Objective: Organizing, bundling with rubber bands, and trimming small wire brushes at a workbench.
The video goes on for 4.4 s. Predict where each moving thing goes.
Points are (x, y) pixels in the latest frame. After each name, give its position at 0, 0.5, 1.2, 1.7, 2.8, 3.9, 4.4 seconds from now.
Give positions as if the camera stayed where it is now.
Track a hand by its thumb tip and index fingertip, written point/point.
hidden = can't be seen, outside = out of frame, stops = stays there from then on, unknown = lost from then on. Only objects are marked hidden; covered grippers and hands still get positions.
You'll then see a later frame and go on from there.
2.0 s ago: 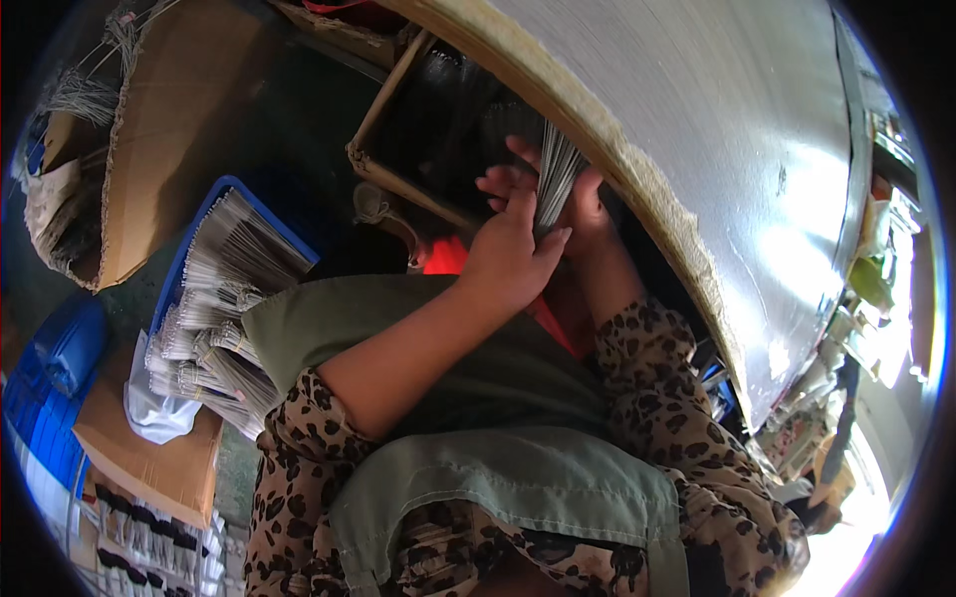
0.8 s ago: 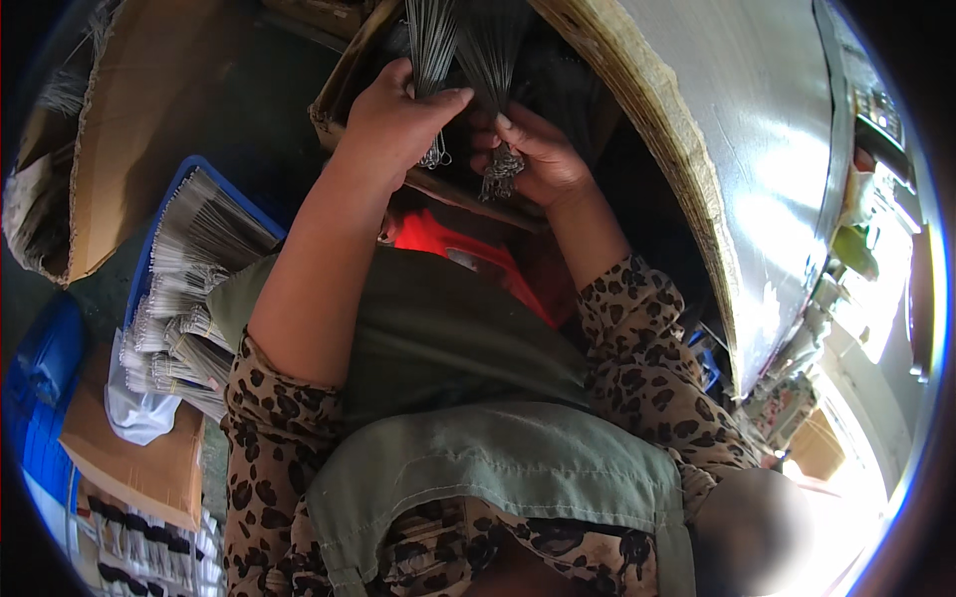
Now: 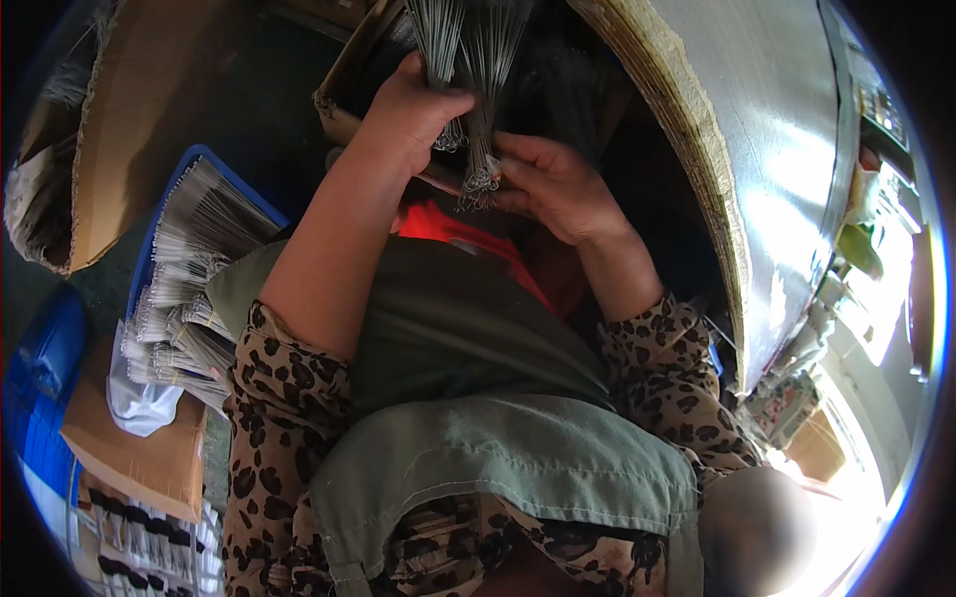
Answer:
large bunch of wire brushes: (439, 57) (440, 54) (380, 25) (431, 47) (362, 57) (319, 58) (333, 34)
tagged bundle of wire brushes: (484, 90) (490, 91) (535, 63) (546, 75) hidden hidden hidden
pair of wire brush bundles: hidden hidden hidden hidden (602, 80) (442, 33) (566, 51)
left hand: (475, 97)/(463, 63) (480, 95)/(464, 64) (430, 34)/(405, 25) (458, 47)/(449, 41) (400, 52)/(383, 45) (350, 48)/(338, 45) (363, 35)/(350, 32)
right hand: (503, 162)/(481, 139) (500, 174)/(483, 136) (512, 109)/(512, 95) (505, 136)/(506, 122) (599, 146)/(638, 92) (383, 86)/(456, 56) (583, 62)/(543, 55)

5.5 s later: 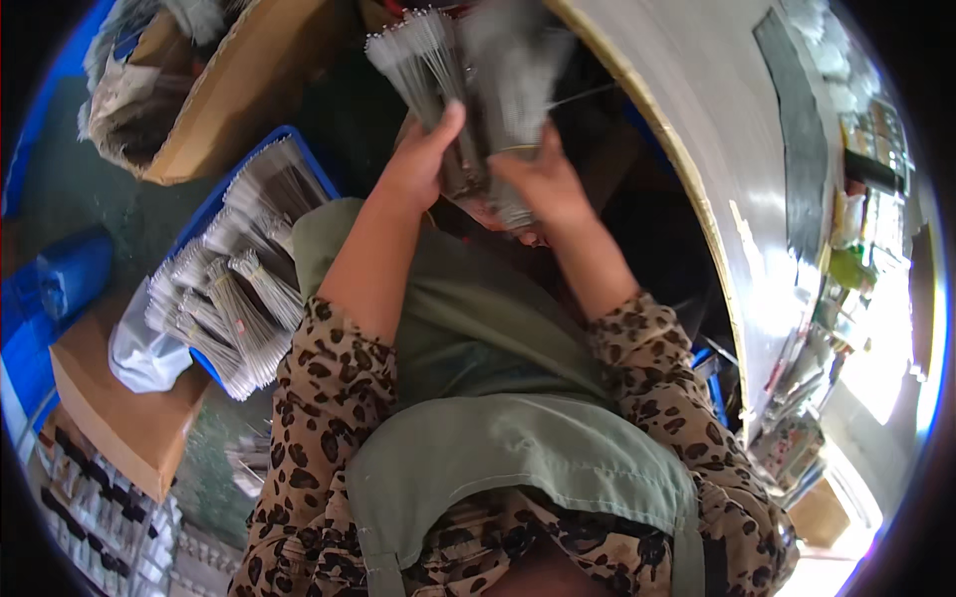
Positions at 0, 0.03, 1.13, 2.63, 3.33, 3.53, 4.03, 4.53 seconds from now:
large bunch of wire brushes: (429, 90) (416, 92) (420, 109) (438, 110) (429, 113) (431, 112) (426, 115) (454, 114)
pair of wire brush bundles: (511, 112) (484, 104) (477, 111) hidden hidden hidden hidden hidden
single wire brush: (583, 94) (554, 94) (483, 78) (552, 118) hidden hidden hidden hidden
left hand: (458, 126)/(439, 110) (459, 123)/(440, 108) (444, 131)/(454, 131) (466, 136)/(436, 116) (460, 142)/(427, 122) (462, 140)/(427, 119) (458, 142)/(418, 122) (489, 138)/(455, 113)
right hand: (496, 159)/(527, 122) (470, 166)/(527, 117) (503, 83)/(498, 71) (550, 134)/(549, 128) (535, 145)/(538, 141) (536, 139)/(538, 132) (517, 139)/(519, 131) (524, 179)/(534, 171)

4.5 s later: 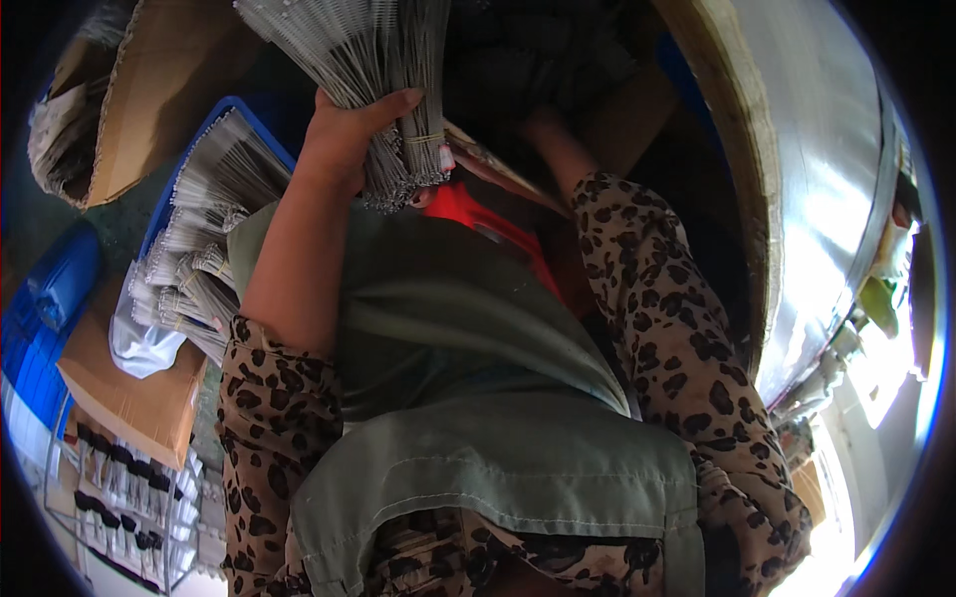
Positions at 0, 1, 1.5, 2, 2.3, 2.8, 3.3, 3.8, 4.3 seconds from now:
large bunch of wire brushes: (376, 75) (358, 85) (354, 66) (360, 63) (356, 60) (322, 58) (372, 76) (388, 78) (346, 96)
bundle of wire brushes: hidden hidden (591, 68) (584, 88) (559, 75) (390, 66) hidden hidden hidden
left hand: (418, 102)/(385, 69) (394, 107)/(352, 86) (394, 96)/(351, 72) (400, 95)/(367, 70) (390, 89)/(375, 71) (332, 74)/(361, 66) (398, 96)/(355, 84) (411, 85)/(370, 73) (374, 104)/(337, 92)
right hand: (505, 119)/(518, 109) (526, 102)/(524, 107) (632, 113)/(564, 100) (671, 168)/(560, 130) (584, 163)/(531, 123) (367, 158)/(438, 75) (379, 172)/(428, 97) (558, 82)/(563, 77) (549, 86)/(546, 85)

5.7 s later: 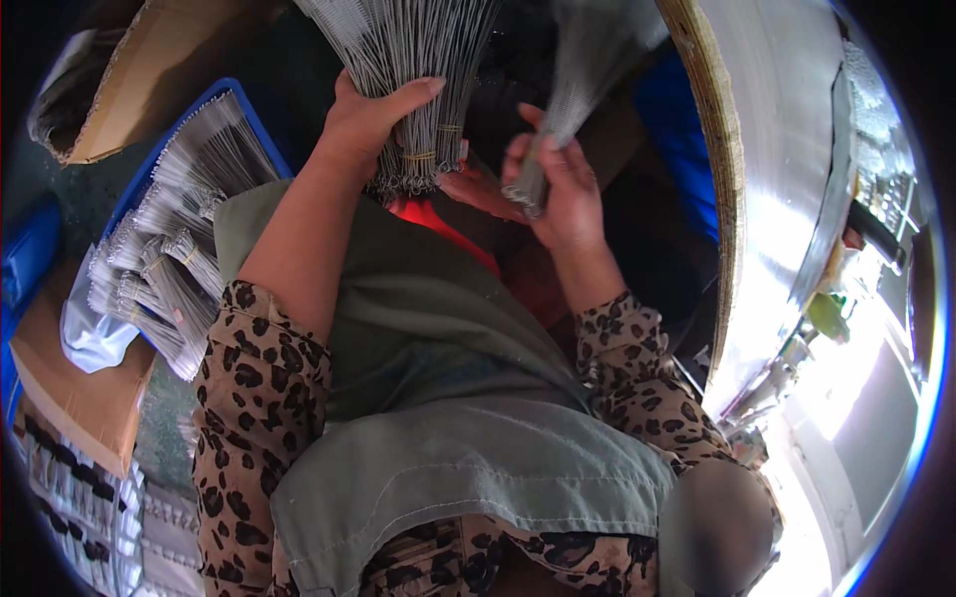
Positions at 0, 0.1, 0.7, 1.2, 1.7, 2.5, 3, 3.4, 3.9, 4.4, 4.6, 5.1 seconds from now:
large bunch of wire brushes: (411, 67) (404, 64) (386, 61) (390, 75) (359, 73) (371, 80) (383, 79) (386, 76) (379, 78) (375, 83) (414, 72) (380, 78)
bundle of wire brushes: (571, 97) (505, 82) (436, 57) hidden hidden hidden hidden hidden hidden hidden hidden hidden
handful of wire brush bundles: hidden hidden hidden hidden hidden hidden (599, 86) (608, 89) (584, 92) (564, 82) (591, 83) (554, 70)
left hand: (431, 87)/(383, 73) (428, 83)/(378, 68) (435, 95)/(364, 49) (402, 86)/(370, 73) (363, 77)/(365, 76) (359, 69)/(375, 73) (379, 66)/(381, 65) (378, 70)/(380, 70) (369, 69)/(384, 72) (373, 67)/(386, 71) (385, 66)/(398, 71) (392, 76)/(373, 75)
right hand: (542, 135)/(520, 111) (477, 127)/(498, 92) (388, 151)/(458, 85) (491, 118)/(499, 120) (490, 121)/(495, 124) (535, 116)/(528, 120) (609, 110)/(590, 99) (609, 107)/(587, 94) (571, 116)/(545, 117) (571, 110)/(531, 100) (587, 119)/(561, 110) (464, 139)/(469, 129)

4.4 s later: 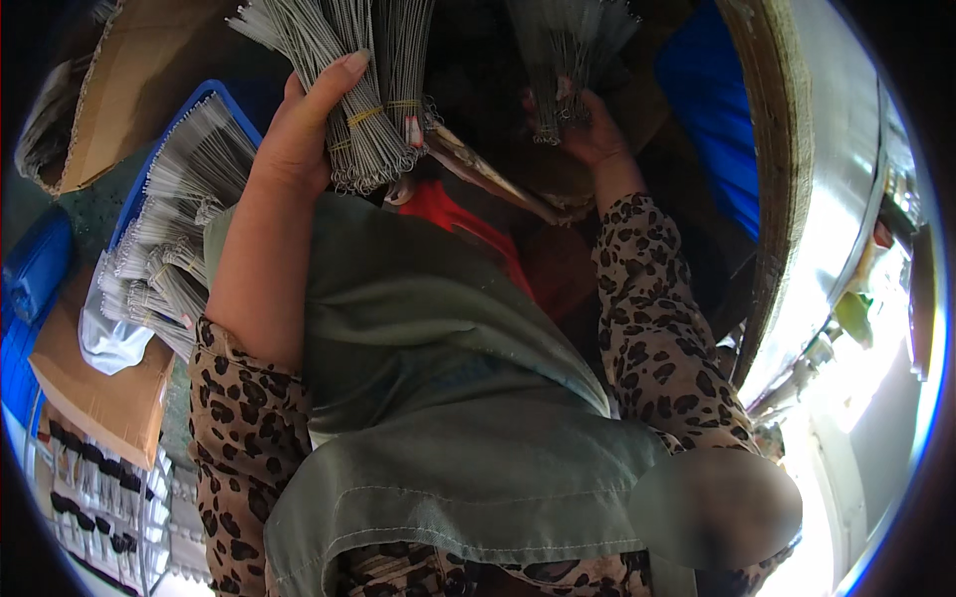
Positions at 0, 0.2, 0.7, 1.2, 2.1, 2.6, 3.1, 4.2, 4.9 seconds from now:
large bunch of wire brushes: (356, 72) (398, 55) (361, 65) (362, 60) (363, 57) (367, 54) (367, 53) (371, 56) (384, 51)
handful of wire brush bundles: (565, 60) (605, 56) (561, 42) hidden hidden hidden hidden hidden hidden
thin labeled bundle of wire brushes: hidden hidden hidden (531, 78) (560, 84) (568, 86) (569, 88) (559, 83) hidden
left hand: (348, 56)/(369, 57) (362, 53)/(383, 54) (369, 64)/(357, 61) (375, 58)/(362, 54) (375, 55)/(378, 51) (376, 51)/(374, 49) (378, 52)/(362, 50) (380, 58)/(355, 53) (386, 57)/(352, 50)
right hand: (586, 85)/(542, 75) (606, 93)/(578, 83) (475, 116)/(481, 104) (535, 76)/(515, 75) (591, 71)/(547, 60) (595, 78)/(550, 60) (596, 81)/(548, 62) (555, 96)/(545, 89) (447, 75)/(454, 61)

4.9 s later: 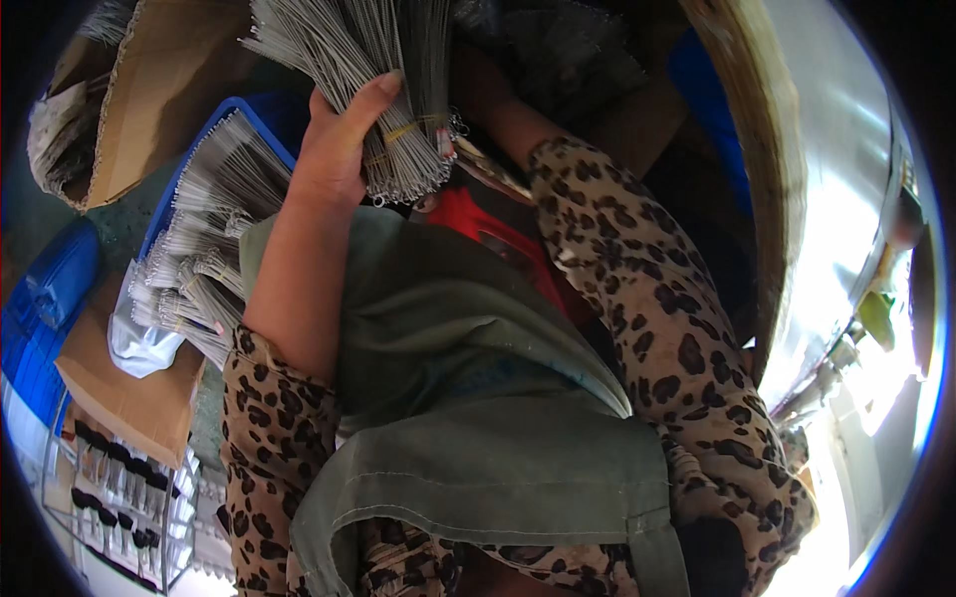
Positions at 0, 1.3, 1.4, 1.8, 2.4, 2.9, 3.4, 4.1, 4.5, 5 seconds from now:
large bunch of wire brushes: (381, 78) (377, 61) (373, 60) (363, 66) (358, 62) (360, 64) (354, 71) (373, 76) (363, 80) (365, 73)
left hand: (382, 85)/(351, 77) (391, 82)/(369, 61) (381, 84)/(363, 65) (375, 84)/(349, 70) (372, 85)/(354, 70) (381, 82)/(349, 73) (365, 84)/(339, 76) (394, 78)/(357, 75) stops
right hand: (450, 89)/(455, 74) (468, 56)/(452, 37) unknown

